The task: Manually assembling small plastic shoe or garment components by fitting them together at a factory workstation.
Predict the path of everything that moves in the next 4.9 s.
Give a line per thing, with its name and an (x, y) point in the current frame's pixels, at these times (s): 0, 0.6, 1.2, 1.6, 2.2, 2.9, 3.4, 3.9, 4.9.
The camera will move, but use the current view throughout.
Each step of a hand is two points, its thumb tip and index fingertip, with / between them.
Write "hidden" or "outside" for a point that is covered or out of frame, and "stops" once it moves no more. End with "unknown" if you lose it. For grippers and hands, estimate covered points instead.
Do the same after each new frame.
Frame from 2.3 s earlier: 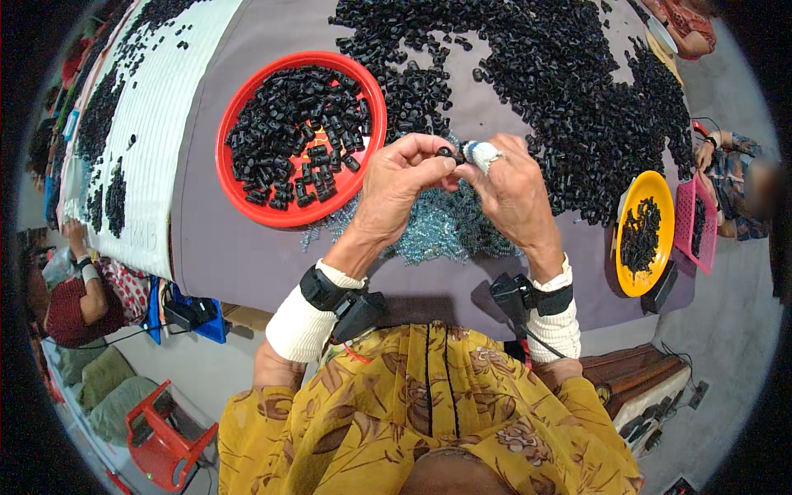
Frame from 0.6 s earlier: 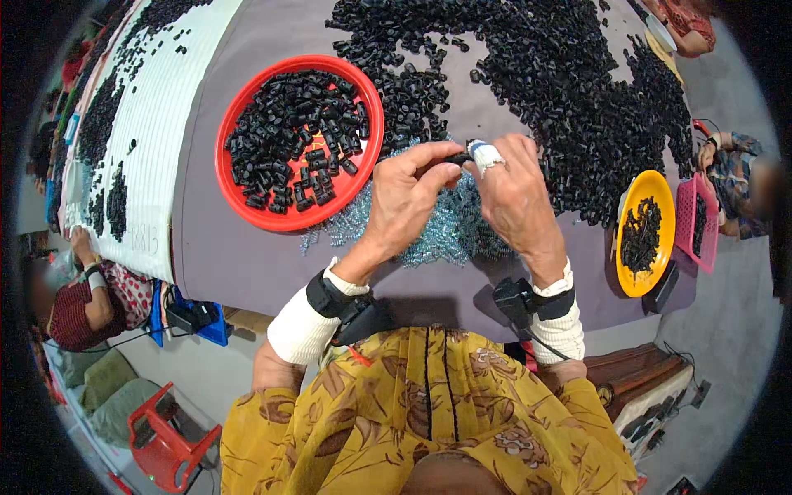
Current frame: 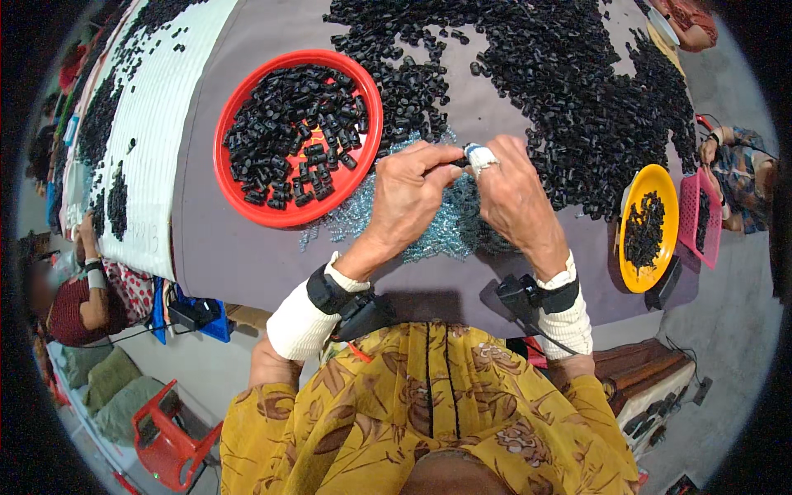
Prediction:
small black plastic piece: hidden hidden hidden hidden hidden hidden hidden (455, 129) (470, 119)
left hand: (449, 169)/(455, 155) (457, 155)/(465, 149) (454, 154)/(468, 163) (448, 145)/(464, 164) (466, 165)/(476, 183) (332, 112)/(359, 114) (450, 162)/(459, 167) (444, 164)/(453, 167) (424, 160)/(429, 151)
right hand: (483, 180)/(483, 175) (457, 170)/(477, 150) (454, 175)/(480, 160) (461, 169)/(486, 162) (457, 182)/(476, 167) (549, 136)/(556, 133) (535, 136)/(540, 134) (459, 143)/(465, 136) (517, 130)/(519, 122)

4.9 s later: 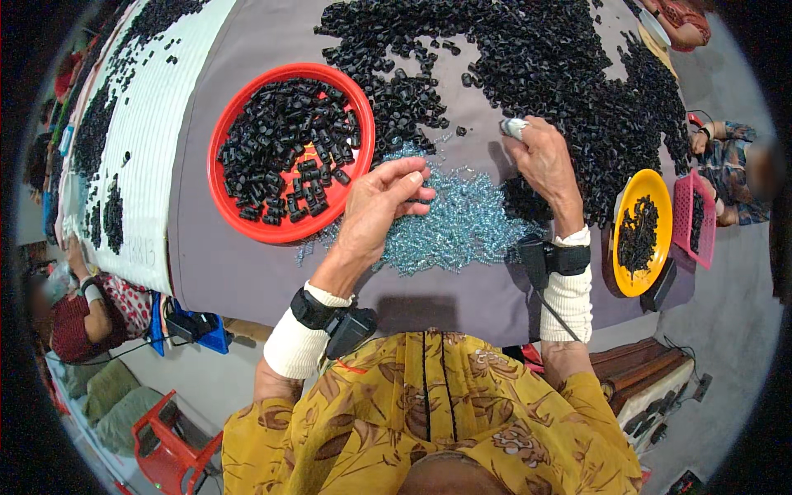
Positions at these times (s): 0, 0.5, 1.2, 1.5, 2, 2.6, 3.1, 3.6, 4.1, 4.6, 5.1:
small black plastic clip: hidden hidden hidden hidden (507, 155) (456, 182) (426, 168) (417, 164) (432, 170) (442, 184) (450, 194)
right hand: (508, 140)/(510, 132) (473, 147)/(469, 142) (543, 149)/(547, 147) (528, 156)/(535, 149) (497, 164)/(502, 147) (459, 187)/(456, 149) (483, 171)/(488, 161) (446, 159)/(449, 152) (450, 173)/(459, 169) (458, 188)/(461, 177) (463, 195)/(465, 179)

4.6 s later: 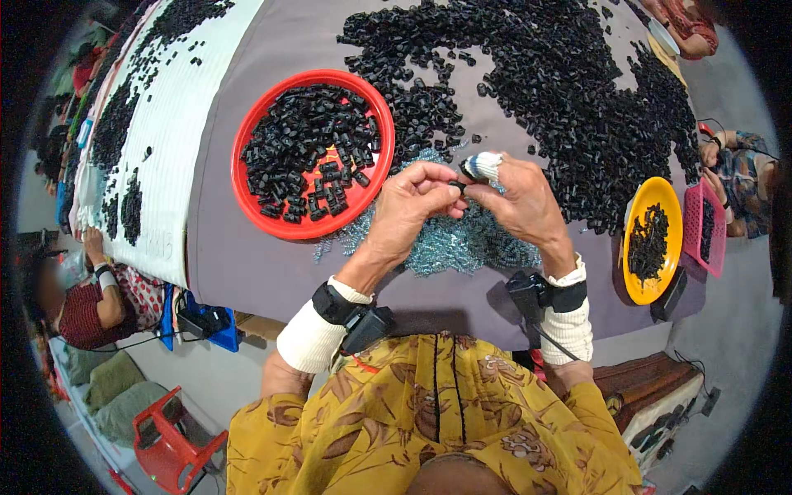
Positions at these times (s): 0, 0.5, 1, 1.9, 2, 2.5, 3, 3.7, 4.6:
small black plastic clip: (457, 187) (464, 197) (447, 180) (456, 160) (457, 160) (458, 162) (464, 162) (471, 163) (476, 170)
small black plastic piece: (476, 139) (476, 139) (476, 139) (470, 162) (471, 164) (483, 156) (473, 160) hidden hidden
left hand: (454, 189)/(456, 178) (465, 207)/(468, 191) (446, 188)/(448, 176) (457, 167)/(457, 152) (459, 167)/(458, 152) (461, 169)/(465, 151) (468, 170)/(468, 150) (466, 173)/(474, 157) (469, 178)/(476, 164)
right hand: (471, 191)/(475, 180) (476, 197)/(479, 183) (491, 151)/(500, 148) (474, 168)/(471, 157) (476, 170)/(479, 160) (487, 169)/(495, 157) (482, 170)/(485, 163) (488, 169)/(494, 159) (493, 182)/(496, 176)

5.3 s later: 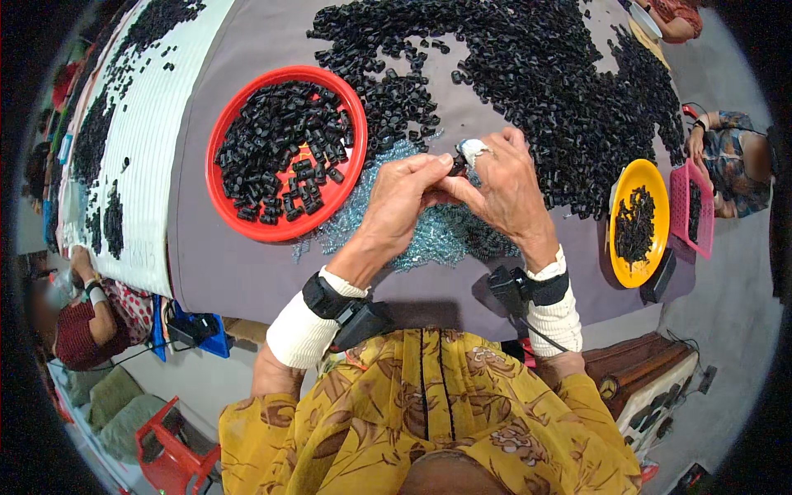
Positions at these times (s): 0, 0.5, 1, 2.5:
left hand: (443, 160)/(458, 171) (446, 169)/(460, 183) (281, 128)/(314, 125) (440, 180)/(445, 164)
right hand: (445, 178)/(472, 168) (450, 186)/(471, 179) (523, 151)/(532, 144) (446, 184)/(448, 174)

